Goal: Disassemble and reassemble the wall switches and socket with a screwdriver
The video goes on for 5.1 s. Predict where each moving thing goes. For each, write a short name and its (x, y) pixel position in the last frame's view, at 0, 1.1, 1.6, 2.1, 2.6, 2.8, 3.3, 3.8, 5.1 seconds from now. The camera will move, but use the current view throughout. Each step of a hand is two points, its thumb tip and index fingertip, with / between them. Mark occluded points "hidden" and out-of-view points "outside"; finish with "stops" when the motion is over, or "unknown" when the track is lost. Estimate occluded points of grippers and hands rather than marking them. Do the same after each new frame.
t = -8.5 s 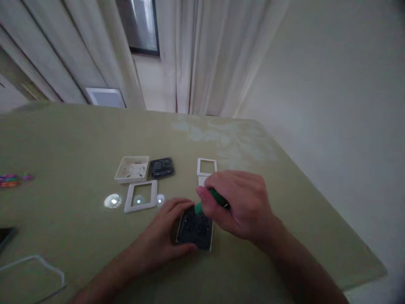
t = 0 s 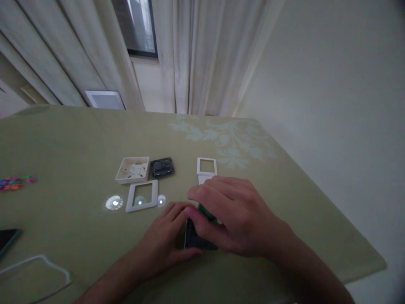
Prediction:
green-handled screwdriver: (202, 210) (197, 223) (197, 227) (207, 223) (216, 226) (218, 220) (228, 182) stops
black switch module: (199, 236) (192, 231) (196, 234) (201, 237) (201, 232) (202, 233) (202, 234) (201, 235) (195, 232)
white square mounting box: hidden hidden hidden (201, 242) (201, 238) (201, 239) (203, 238) (202, 240) (195, 236)
right hand: (190, 213)/(191, 208) (179, 231)/(192, 226) (179, 247)/(184, 222) (196, 218)/(210, 220) (220, 228)/(207, 211) (218, 201)/(221, 207) (251, 168)/(243, 176) (248, 170)/(240, 178) (247, 166)/(241, 176)

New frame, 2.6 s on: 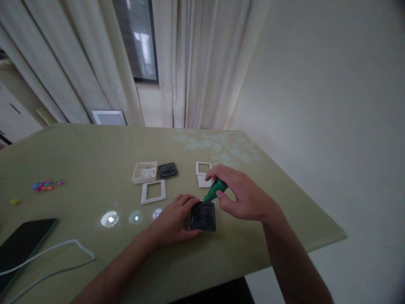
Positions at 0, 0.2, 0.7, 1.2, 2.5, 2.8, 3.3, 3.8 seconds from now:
green-handled screwdriver: (212, 193) (214, 192) (221, 176) stops
black switch module: (202, 216) (203, 217) (203, 217) (202, 219) (197, 216) (199, 216) (197, 216) (194, 219)
left hand: (198, 232)/(202, 204) (199, 230)/(203, 205) (198, 230)/(204, 207) (201, 236)/(204, 204) (199, 229)/(199, 205) (200, 233)/(199, 208) (198, 234)/(201, 205) (194, 235)/(193, 209)
right hand: (215, 193)/(206, 184) (213, 179)/(215, 186) (236, 164)/(231, 172) stops

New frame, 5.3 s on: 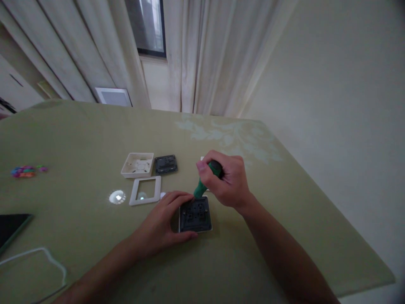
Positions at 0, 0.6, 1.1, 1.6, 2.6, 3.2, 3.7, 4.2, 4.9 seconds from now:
green-handled screwdriver: (202, 187) (200, 187) (195, 183) (191, 195) (226, 195) (229, 190) (248, 176) (213, 199) (216, 195)
black switch module: (195, 215) (195, 214) (195, 216) (191, 212) (184, 202) (199, 192) (225, 164) (204, 173) (204, 176)
white square mounting box: (195, 219) (195, 218) (194, 219) (194, 222) (194, 231) stops
right hand: (195, 165)/(203, 176) (196, 164)/(202, 176) (191, 186)/(188, 182) (188, 201)/(181, 189) (241, 198)/(244, 193) (216, 188)/(213, 187) (233, 170)/(226, 171) (206, 193)/(207, 178) (203, 192)/(216, 167)

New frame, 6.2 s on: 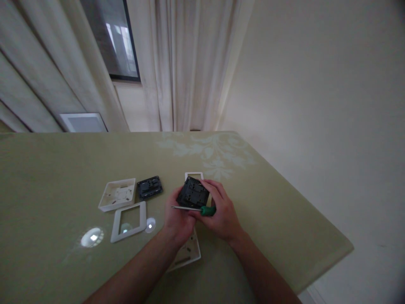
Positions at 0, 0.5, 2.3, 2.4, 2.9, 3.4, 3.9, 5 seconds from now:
green-handled screwdriver: (203, 210) (205, 210) (206, 213) (204, 214) (208, 213) (211, 212) (226, 194) (229, 196)
black switch module: (194, 194) (194, 194) (195, 198) (194, 199) (194, 201) (194, 202) (209, 188) (226, 179)
right hand: (190, 210)/(200, 181) (195, 207)/(203, 187) (194, 209)/(202, 191) (194, 208)/(202, 190) (195, 209)/(202, 190) (196, 209)/(201, 191) (215, 189)/(211, 186) (232, 176)/(221, 180)

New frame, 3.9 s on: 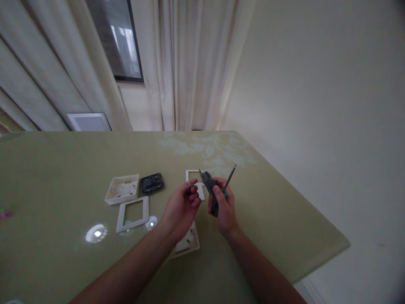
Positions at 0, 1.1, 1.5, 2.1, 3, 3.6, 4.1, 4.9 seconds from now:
green-handled screwdriver: (224, 191) (227, 193) (231, 183) (233, 182) (225, 184) (249, 180) (246, 181) (238, 182)
black switch module: (208, 184) (229, 178) (229, 177) (231, 176) (227, 177) (223, 190) stops
white square mounting box: (184, 240) (184, 240) (184, 240) (184, 240) (184, 240) (184, 240) (182, 241) (172, 193)
small metal screws: (196, 187) hidden hidden (199, 172) hidden hidden (195, 177) (195, 177)
left hand: (195, 183)/(194, 182) (179, 189)/(176, 175) unknown
right hand: (214, 185)/(210, 183) (230, 174)/(220, 178) (229, 173)/(219, 177) (230, 173)/(220, 176) (227, 171)/(215, 176) (243, 173)/(243, 174) (238, 175)/(237, 175) (231, 177)/(230, 176)

